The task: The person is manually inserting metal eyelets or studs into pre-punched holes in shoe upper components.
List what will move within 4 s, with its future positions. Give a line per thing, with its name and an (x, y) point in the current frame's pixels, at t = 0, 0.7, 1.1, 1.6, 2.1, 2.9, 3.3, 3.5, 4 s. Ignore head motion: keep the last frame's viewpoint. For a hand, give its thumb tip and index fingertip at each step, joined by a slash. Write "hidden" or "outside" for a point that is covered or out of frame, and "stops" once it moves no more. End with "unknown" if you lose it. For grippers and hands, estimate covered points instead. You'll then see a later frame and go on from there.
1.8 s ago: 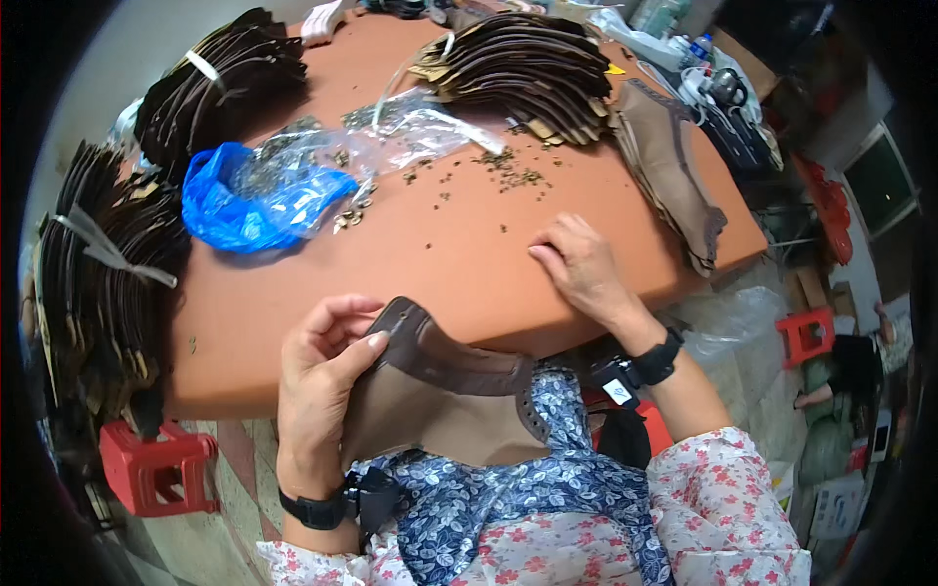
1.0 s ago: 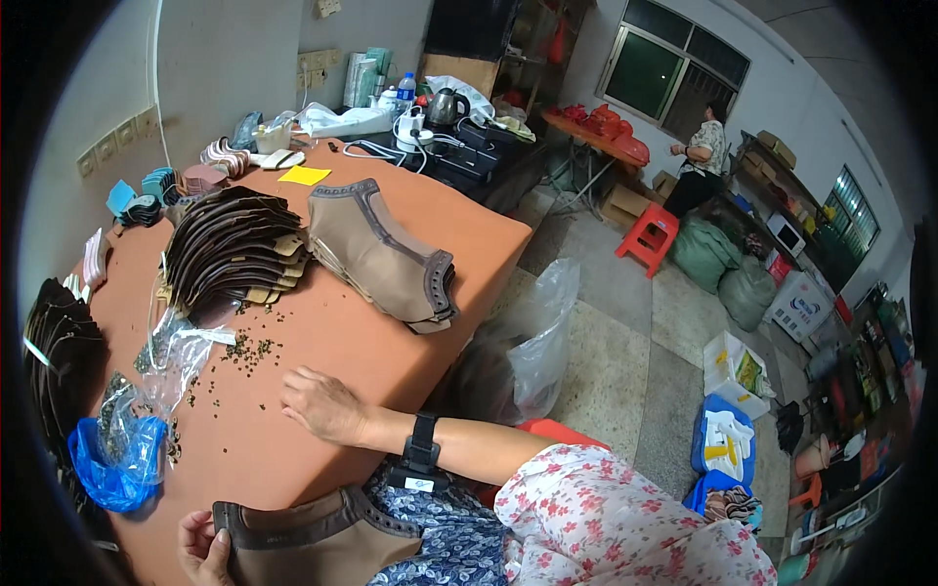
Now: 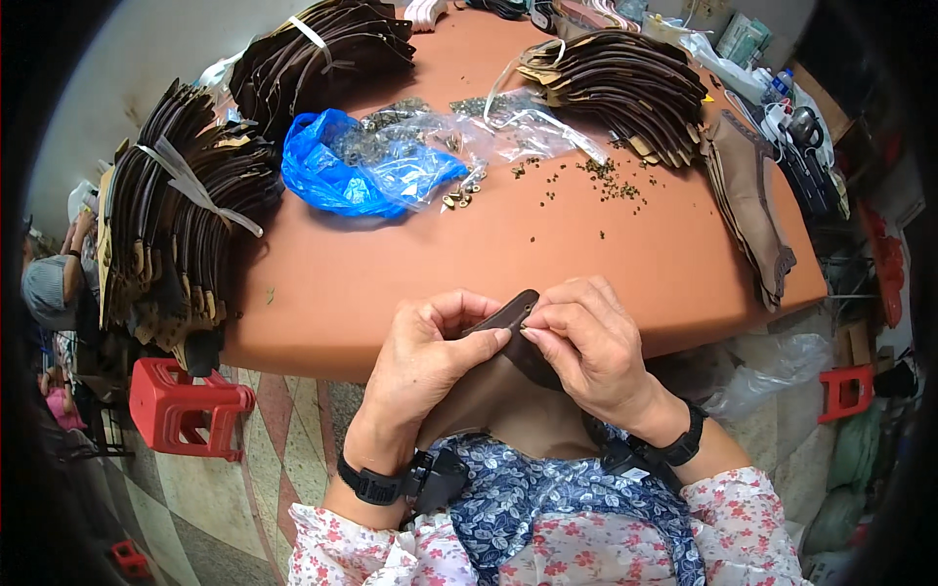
brown shoe upper with dark trim: (513, 393) (518, 397) (518, 397) (518, 398) (521, 398) (498, 396) (510, 397) (537, 389) (539, 355)
left hand: (508, 334)/(509, 316) (511, 341)/(513, 328) (510, 340)/(514, 327) (511, 338)/(515, 325) (512, 342)/(514, 325) (414, 338)/(418, 328) (377, 369)/(376, 357) (429, 387)/(413, 322) (536, 318)/(545, 309)
right hand: (536, 329)/(542, 320) (536, 334)/(545, 328) (534, 333)/(543, 327) (536, 333)/(543, 323) (534, 334)/(547, 326) (598, 349)/(594, 338) (597, 394)/(596, 383) (603, 379)/(593, 365) (635, 248)/(629, 246)

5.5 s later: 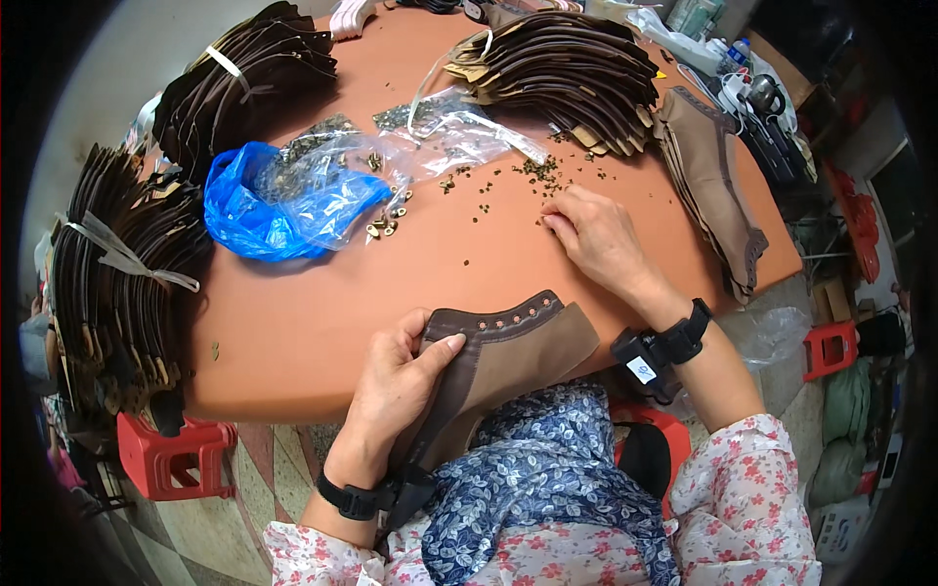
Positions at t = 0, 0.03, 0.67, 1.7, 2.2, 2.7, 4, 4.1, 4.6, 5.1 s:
brown shoe upper with dark trim: (476, 374) (476, 374) (475, 375) (475, 375) (475, 375) (469, 386) (463, 394) (463, 394) (470, 390) (472, 389)
small metal stud: (538, 221) (538, 221) (540, 229) (539, 227) (520, 268) (492, 326) (473, 329) (474, 329) hidden hidden
right hand: (551, 219)/(553, 214) (549, 219)/(552, 214) (556, 227)/(555, 222) (551, 230)/(551, 224) (543, 223)/(549, 220) (510, 325)/(513, 316) (488, 329)/(492, 323) (488, 328)/(494, 323) (482, 327)/(495, 322) (478, 323)/(487, 314)

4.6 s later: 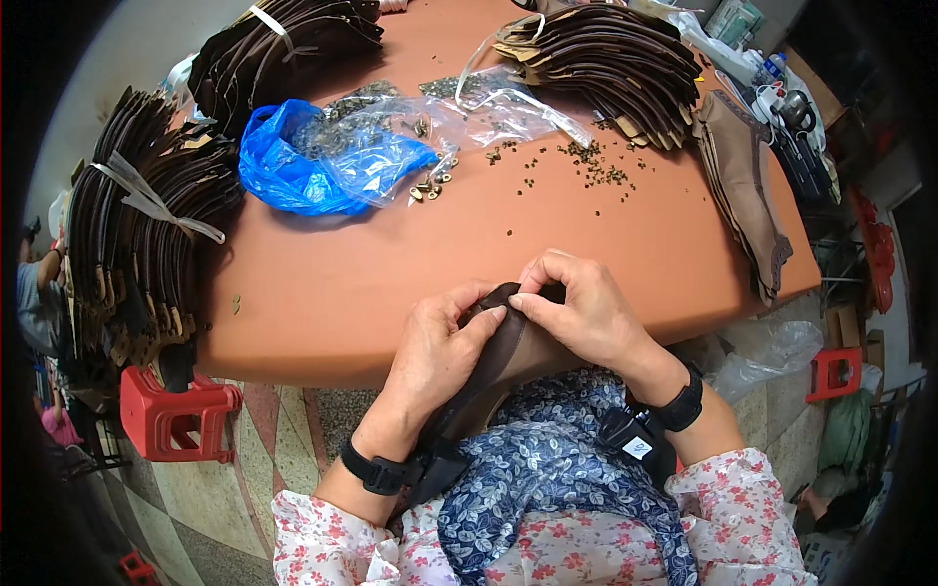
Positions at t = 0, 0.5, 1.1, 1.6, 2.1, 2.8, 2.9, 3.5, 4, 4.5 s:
small metal stud: hidden hidden (528, 179) (532, 187) hidden hidden hidden (511, 290) (504, 292) hidden
right hand: (520, 298)/(532, 295) (515, 295)/(525, 287) (539, 178)/(537, 174) (540, 186)/(546, 182) (564, 222)/(573, 217) (572, 232)/(574, 226) (572, 231)/(574, 225) (525, 293)/(534, 286) (518, 292)/(528, 287) (516, 288)/(519, 284)

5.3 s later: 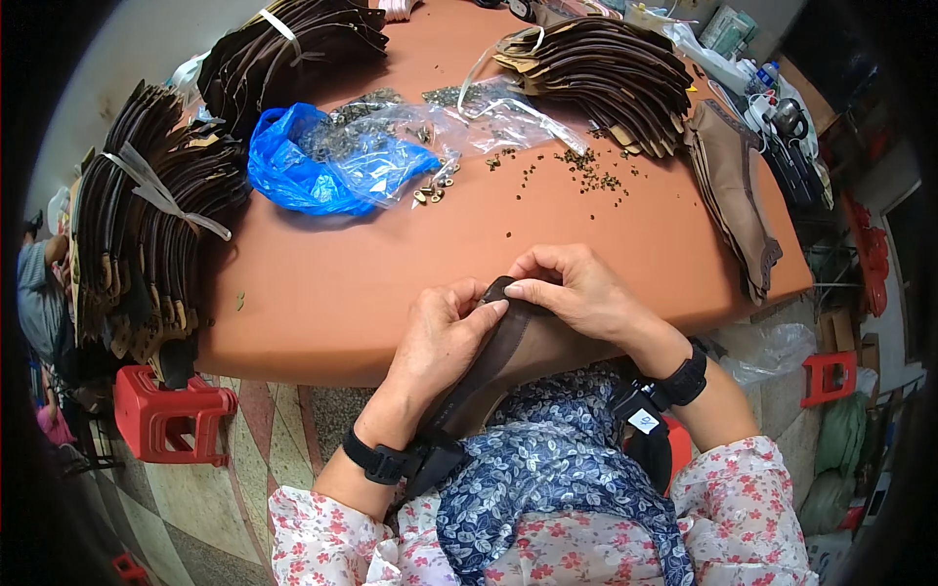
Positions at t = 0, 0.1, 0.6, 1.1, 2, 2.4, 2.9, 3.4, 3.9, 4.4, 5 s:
brown shoe upper with dark trim: (507, 357) (506, 358) (508, 359) (490, 366) (423, 189) (520, 182) (772, 177) (743, 171) stops
brown shoe upper with dark trim: hidden hidden hidden (619, 25) (619, 25) (619, 25) (619, 25) (619, 25) (591, 12) outside (620, 236)
left hand: (497, 305)/(504, 304) (497, 306)/(504, 305) (501, 306)/(505, 306) (472, 369)/(471, 344) (364, 233)/(345, 210) (540, 317)/(521, 266) (465, 285)/(462, 262) (475, 297)/(473, 278) (479, 299)/(475, 281) (481, 289)/(475, 276) (474, 304)/(424, 217)
right hand: (515, 289)/(509, 286) (512, 289)/(509, 286) (518, 292)/(520, 286) (538, 302)/(539, 284) (569, 328)/(563, 294) (628, 256)/(592, 253) (783, 166)/(771, 162) (725, 103)/(729, 99) (645, 21)/(652, 21) outside (737, 218)/(723, 197)

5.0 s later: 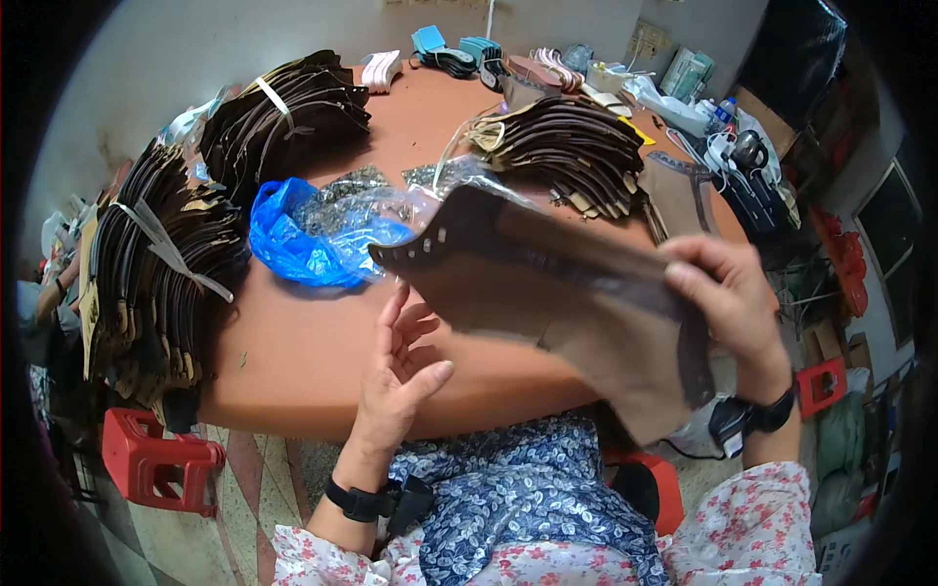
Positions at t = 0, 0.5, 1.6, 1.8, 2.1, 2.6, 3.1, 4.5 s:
brown shoe upper with dark trim: (564, 300) (521, 398) (529, 444) (527, 445) (525, 442) (528, 443) (527, 443) (520, 440)
small metal stud: hidden hidden hidden hidden hidden hidden (552, 264) (504, 368)
left hand: (451, 363)/(406, 290) (422, 377)/(409, 337) (490, 374)/(493, 364) (489, 375)/(491, 363) (491, 375)/(493, 363) (489, 375)/(491, 365) (490, 375)/(492, 366) (496, 371)/(499, 365)
right hand: (673, 269)/(661, 252) (608, 368)/(596, 359) (579, 273)/(573, 252) (549, 273)/(545, 246) (533, 310)/(526, 281) (575, 271)/(576, 268) (559, 264)/(564, 262) (518, 368)/(527, 360)

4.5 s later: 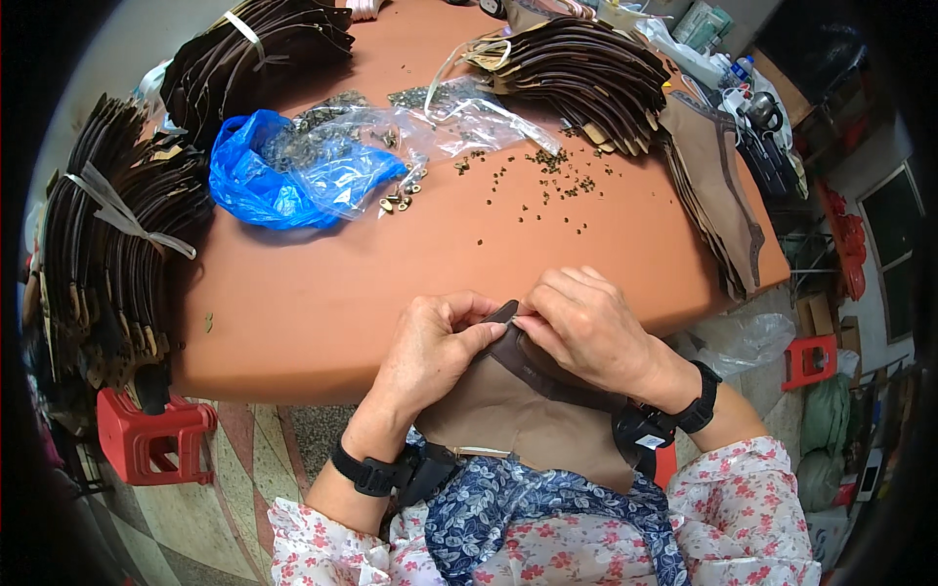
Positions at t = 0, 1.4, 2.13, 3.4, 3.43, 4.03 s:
left hand: (500, 325)/(503, 318) (479, 342)/(475, 342) (479, 339)/(472, 337) (479, 337)/(474, 334) (479, 337)/(474, 334) (483, 340)/(489, 335)
right hand: (526, 323)/(537, 314) (556, 226)/(558, 224) (532, 201)/(543, 199) (558, 271)/(562, 268) (558, 273)/(562, 270) (517, 338)/(524, 329)

